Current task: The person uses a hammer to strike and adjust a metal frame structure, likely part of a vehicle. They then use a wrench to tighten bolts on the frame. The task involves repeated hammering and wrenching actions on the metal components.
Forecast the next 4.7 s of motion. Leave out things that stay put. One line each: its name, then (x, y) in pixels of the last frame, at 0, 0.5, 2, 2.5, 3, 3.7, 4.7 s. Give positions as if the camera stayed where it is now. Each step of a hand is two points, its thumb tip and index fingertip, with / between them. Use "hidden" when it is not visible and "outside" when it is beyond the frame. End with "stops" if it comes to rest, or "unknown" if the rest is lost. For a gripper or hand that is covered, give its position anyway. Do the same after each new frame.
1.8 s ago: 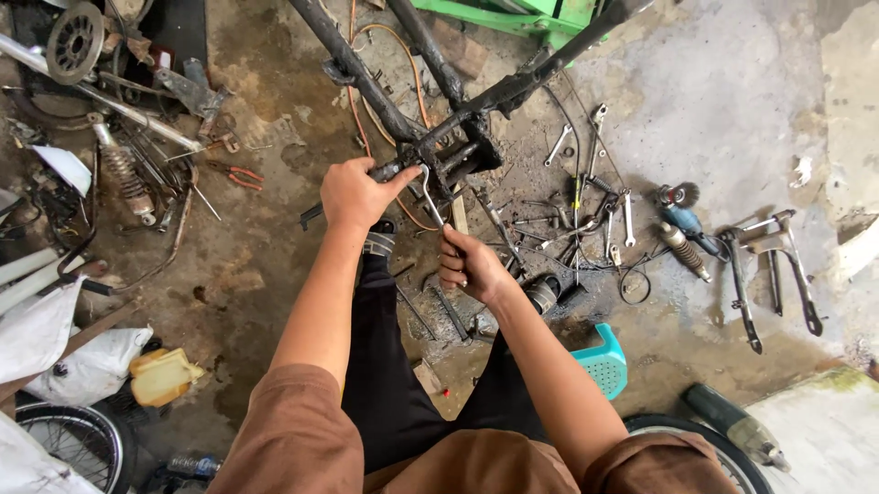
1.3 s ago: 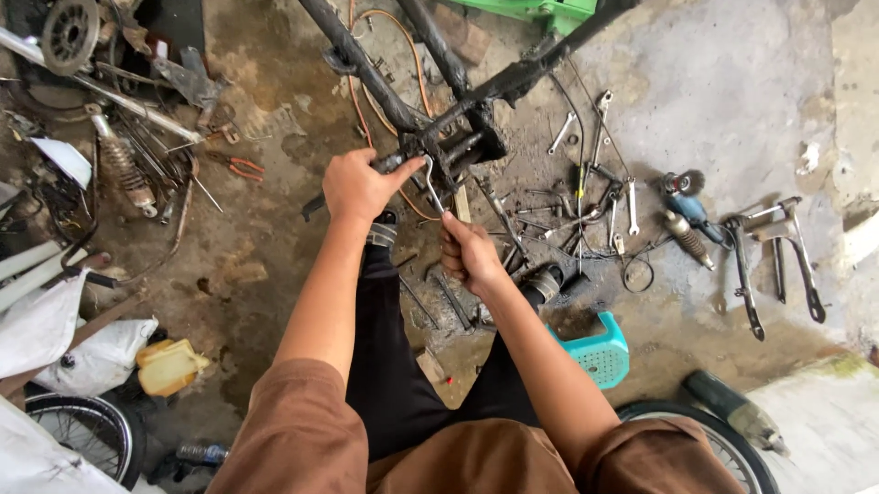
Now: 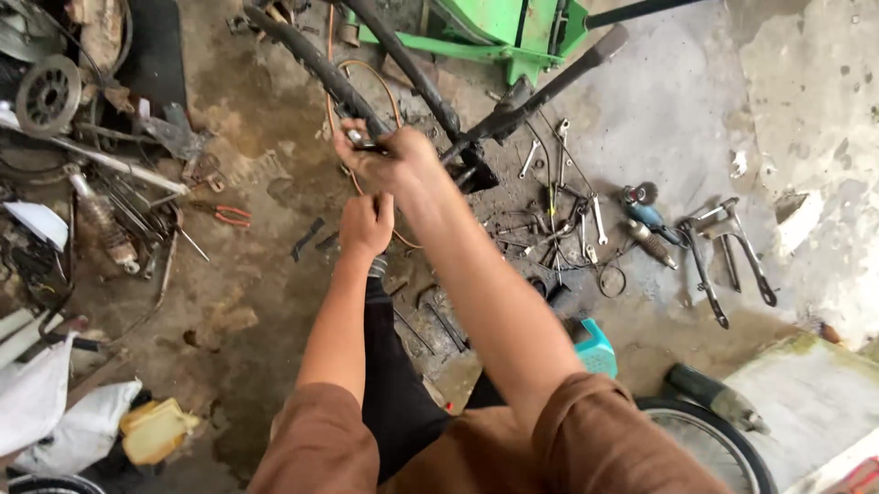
silver offset ring wrench: (365, 143) (383, 173) (373, 272) (412, 287) (420, 238) stops
left hand: (385, 196)/(381, 222) (385, 193)/(387, 205) (369, 196)/(369, 217) stops
right hand: (378, 143)/(367, 137) (381, 167)/(376, 169) (369, 242)/(367, 240) (405, 299)/(415, 294) (421, 249)/(425, 255) (417, 235)/(417, 245) (421, 247)/(417, 257)

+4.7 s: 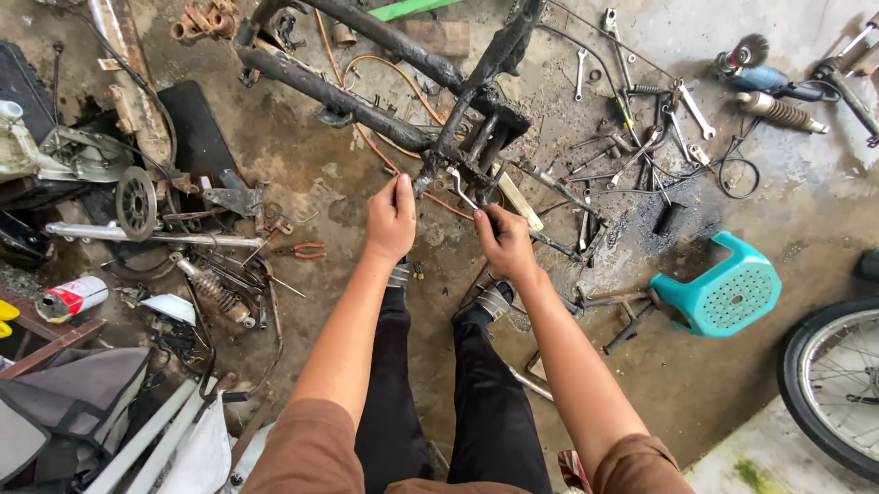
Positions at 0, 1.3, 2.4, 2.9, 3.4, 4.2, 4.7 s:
silver offset ring wrench: (471, 204) (473, 200) (473, 205) (467, 198) (474, 196) (394, 165) (434, 232)
left hand: (404, 181)/(413, 205) (404, 180)/(414, 199) (405, 184)/(411, 201) (406, 182)/(415, 198) (407, 181)/(415, 199) (406, 188)/(411, 175) (409, 184)/(415, 204)
right hand: (478, 214)/(478, 226) (476, 202)/(480, 218) (476, 215)/(482, 229) (467, 197)/(481, 221) (484, 200)/(486, 219) (360, 149)/(348, 126) (419, 283)/(431, 235)

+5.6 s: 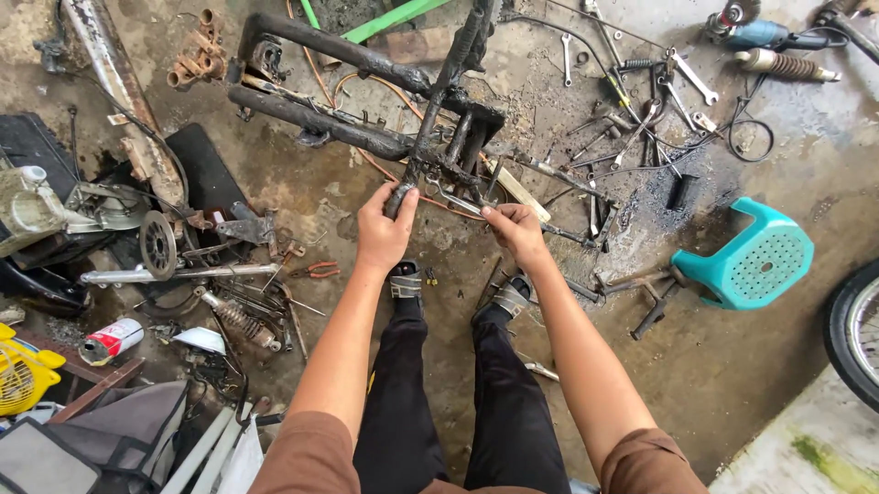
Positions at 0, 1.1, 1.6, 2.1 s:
silver offset ring wrench: (466, 204) (468, 202) (384, 188) (406, 200)
right hand: (484, 209)/(492, 229) (489, 211)/(501, 234) (337, 171)/(334, 182) (373, 200)/(370, 210)

